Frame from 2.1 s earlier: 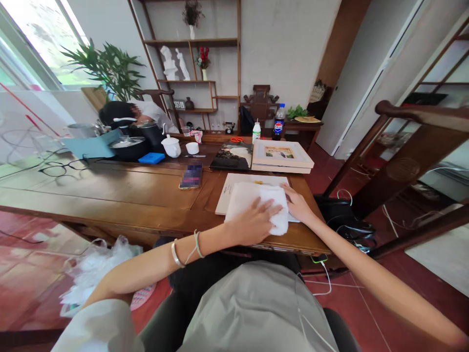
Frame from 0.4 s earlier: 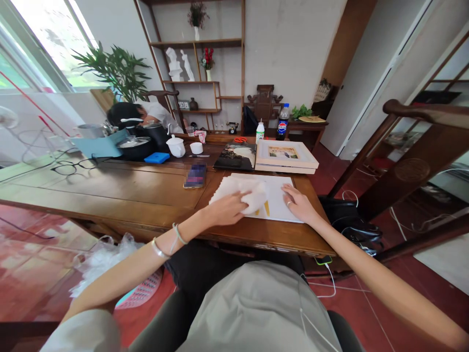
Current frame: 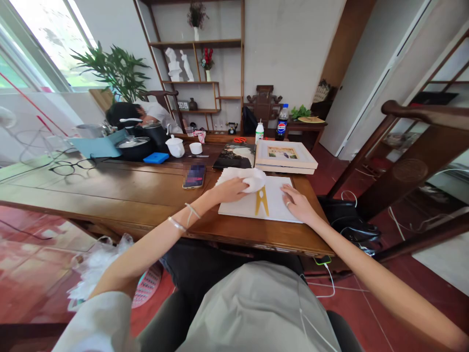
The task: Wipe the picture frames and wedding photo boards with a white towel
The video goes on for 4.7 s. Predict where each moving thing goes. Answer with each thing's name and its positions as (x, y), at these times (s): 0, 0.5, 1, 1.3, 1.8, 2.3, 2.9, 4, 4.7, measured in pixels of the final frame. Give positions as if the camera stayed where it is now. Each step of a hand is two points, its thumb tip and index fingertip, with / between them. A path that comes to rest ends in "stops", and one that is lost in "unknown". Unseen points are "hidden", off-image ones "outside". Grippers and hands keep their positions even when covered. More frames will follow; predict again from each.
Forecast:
white towel: (242, 180) (276, 189) (207, 203) (198, 201) (205, 200) (212, 201) stops
white wedding photo board: (262, 198) (262, 198) (261, 196) (264, 199) (277, 222) (325, 142) (225, 167) (196, 173) (213, 154)
black wedding photo board: (235, 157) (235, 157) (235, 157) (235, 157) (235, 157) (235, 157) (235, 157) (233, 153) (238, 112)
left hand: (246, 192)/(244, 194) (285, 206)/(287, 204) (211, 222)/(221, 227) (201, 220)/(209, 225) (211, 217)/(218, 225) (224, 212)/(220, 220) (223, 182)/(223, 173) (205, 191)/(205, 184) (220, 164)/(221, 157)
right hand: (284, 197)/(277, 189) (297, 188)/(296, 176) (257, 224)/(250, 201) (253, 242)/(251, 208) (289, 249)/(270, 237) (336, 161)/(342, 157) (253, 155)/(248, 159) (236, 167)/(235, 162) (257, 120)/(252, 112)

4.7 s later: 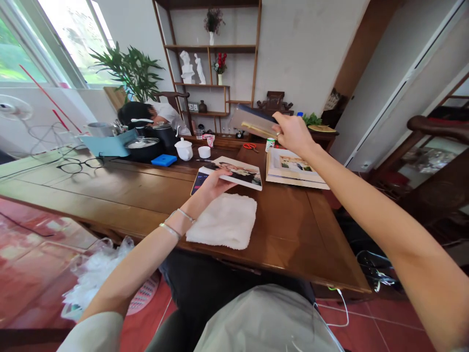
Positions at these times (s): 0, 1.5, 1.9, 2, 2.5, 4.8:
white towel: (224, 220) (224, 220) (224, 220) (224, 220) (224, 220) (234, 205)
white wedding photo board: (234, 172) (249, 166) (253, 168) stops
black wedding photo board: (256, 121) (306, 165) (308, 175) (310, 182) (278, 206) (318, 231)
left hand: (232, 174)/(234, 166) (246, 170)/(237, 168) (247, 176)/(244, 174) unknown
right hand: (277, 130)/(271, 122) (358, 187)/(343, 169) (358, 199)/(342, 180) (360, 207)/(342, 187) (305, 231)/(291, 222) (354, 227)/(352, 227)

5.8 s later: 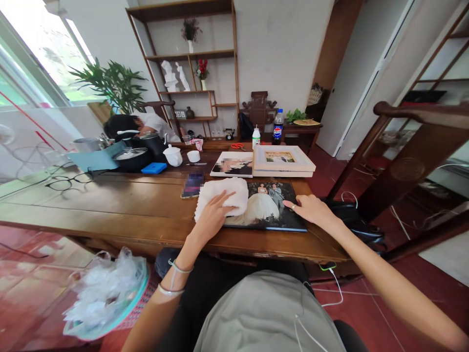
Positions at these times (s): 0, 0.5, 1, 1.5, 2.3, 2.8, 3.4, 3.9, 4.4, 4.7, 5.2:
white towel: (223, 198) (225, 198) (227, 200) (226, 199) (225, 188) (233, 204) (234, 185) (230, 203) (231, 195) (245, 206) (233, 190)
left hand: (220, 214)/(237, 209) (222, 215)/(240, 212) (225, 215)/(241, 212) (228, 212)/(240, 207) (222, 199)/(237, 194) (231, 221)/(248, 221) (238, 196)/(245, 193) (229, 220)/(240, 218) (234, 210)/(245, 207) (244, 223)/(257, 220) (236, 204)/(245, 201)
right hand: (285, 201)/(296, 206) (282, 200)/(278, 195) stops

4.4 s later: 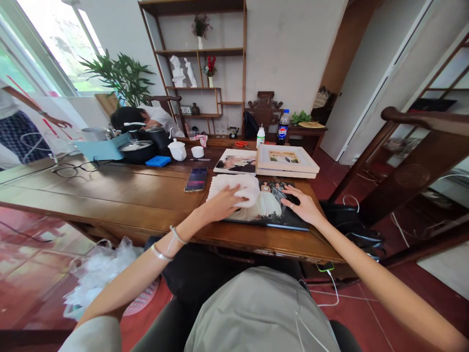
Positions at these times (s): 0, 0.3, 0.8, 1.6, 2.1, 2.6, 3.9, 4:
white towel: (234, 191) (248, 202) (237, 186) (234, 182) (236, 195) (255, 209) (265, 188) (266, 192)
left hand: (237, 206)/(248, 203) (246, 218)/(259, 216) (239, 199)/(248, 198) (234, 196)/(239, 195) (239, 211)/(245, 210) (257, 230)/(267, 229) (272, 203)/(280, 198) (275, 208)/(282, 204)

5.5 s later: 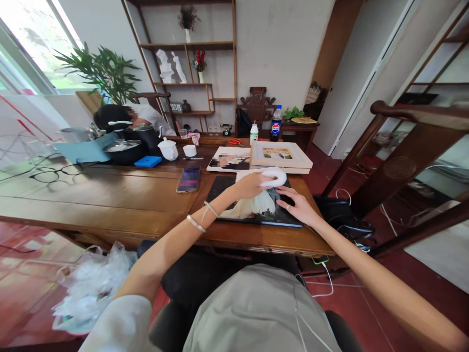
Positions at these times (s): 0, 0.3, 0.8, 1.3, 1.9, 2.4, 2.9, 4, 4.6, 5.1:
white towel: (264, 179) (272, 177) (224, 177) (230, 194) (238, 209) (222, 181) (231, 196) (225, 188) (240, 218) (242, 180)
left hand: (272, 187)/(277, 186) (282, 183)/(280, 185) (228, 189)/(235, 187) (230, 208)/(241, 206) (238, 226)/(251, 225) (227, 193)/(236, 189) (232, 212)/(239, 213) (224, 204)/(231, 203) (241, 245)/(249, 243) (252, 192)/(256, 188)

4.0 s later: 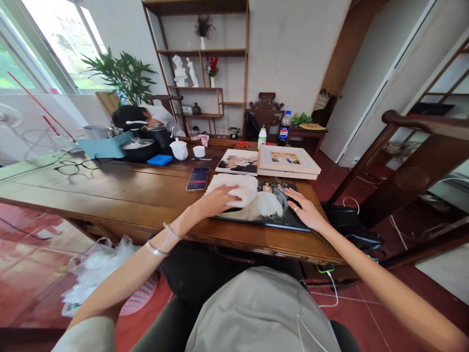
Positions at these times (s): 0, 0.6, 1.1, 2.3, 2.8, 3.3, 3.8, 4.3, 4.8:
white towel: (233, 189) (248, 218) (250, 182) (227, 180) (250, 191) (280, 180) (231, 178) (243, 213) (236, 180)
left hand: (232, 204)/(239, 203) (248, 245)/(256, 243) (259, 194)/(264, 190) (235, 191)/(241, 187) (256, 205)/(264, 201) (295, 185)/(289, 185) (241, 188)/(241, 184) (244, 237)/(252, 236) (243, 193)/(246, 190)

